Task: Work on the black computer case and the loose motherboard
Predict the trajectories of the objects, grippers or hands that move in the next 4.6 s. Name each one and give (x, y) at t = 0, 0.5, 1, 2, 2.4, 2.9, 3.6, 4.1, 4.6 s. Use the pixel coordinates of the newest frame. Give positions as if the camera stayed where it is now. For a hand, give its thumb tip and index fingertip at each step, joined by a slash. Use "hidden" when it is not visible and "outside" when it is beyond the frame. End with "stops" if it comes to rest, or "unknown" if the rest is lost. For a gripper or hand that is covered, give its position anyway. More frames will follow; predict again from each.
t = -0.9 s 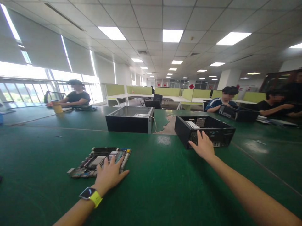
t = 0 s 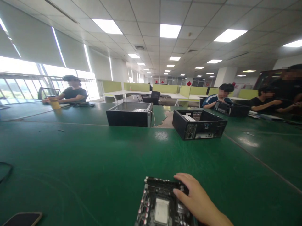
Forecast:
loose motherboard: (166, 207) (171, 212) (172, 214) (172, 213) (172, 214) (173, 212) (171, 207) (108, 166) (83, 163)
right hand: (177, 191)/(174, 179) (176, 194)/(174, 182) (181, 188)/(177, 188) (183, 188)/(179, 190) (183, 188)/(178, 188) (182, 177)/(179, 175) (194, 164)/(191, 164) (197, 163)/(194, 162) (191, 130)/(195, 127)

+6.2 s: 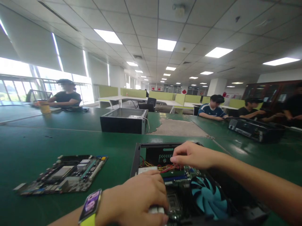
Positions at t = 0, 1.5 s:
black computer case with blue fan: (186, 185) (169, 194)
left hand: outside/(162, 221) (159, 187)/(164, 179)
right hand: (172, 162)/(176, 169) (179, 184)/(174, 176)

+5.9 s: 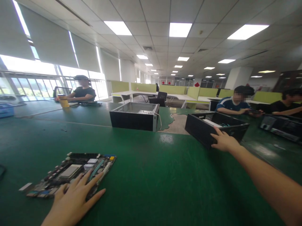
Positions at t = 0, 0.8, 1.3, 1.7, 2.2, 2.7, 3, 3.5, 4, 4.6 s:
loose motherboard: (75, 174) (152, 213) outside outside outside stops
right hand: (213, 144)/(211, 135) outside/(184, 204) outside (205, 223)/(199, 215) (205, 221)/(202, 223) (205, 221)/(204, 225) (205, 221)/(202, 225) (204, 218)/(200, 222) (204, 219)/(201, 221) (205, 221)/(200, 220)

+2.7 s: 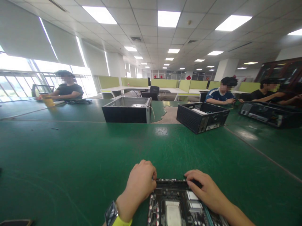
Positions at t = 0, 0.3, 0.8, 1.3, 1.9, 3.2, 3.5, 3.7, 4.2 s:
loose motherboard: (178, 207) (178, 207) (178, 208) (177, 208) (178, 207) (152, 182) (147, 177) (123, 161) (93, 152)
right hand: (189, 182)/(188, 185) (189, 182)/(187, 186) (188, 180)/(186, 184) (188, 181)/(186, 183) (189, 182)/(186, 183) (201, 167)/(212, 179) (202, 169)/(211, 182) (203, 169)/(210, 181) (199, 169)/(207, 180)

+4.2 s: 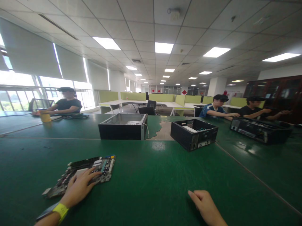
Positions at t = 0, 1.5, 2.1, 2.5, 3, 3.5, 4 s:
black computer case with blue fan: (193, 134) hidden (194, 134) (193, 137) (190, 160) (170, 204) (164, 200)

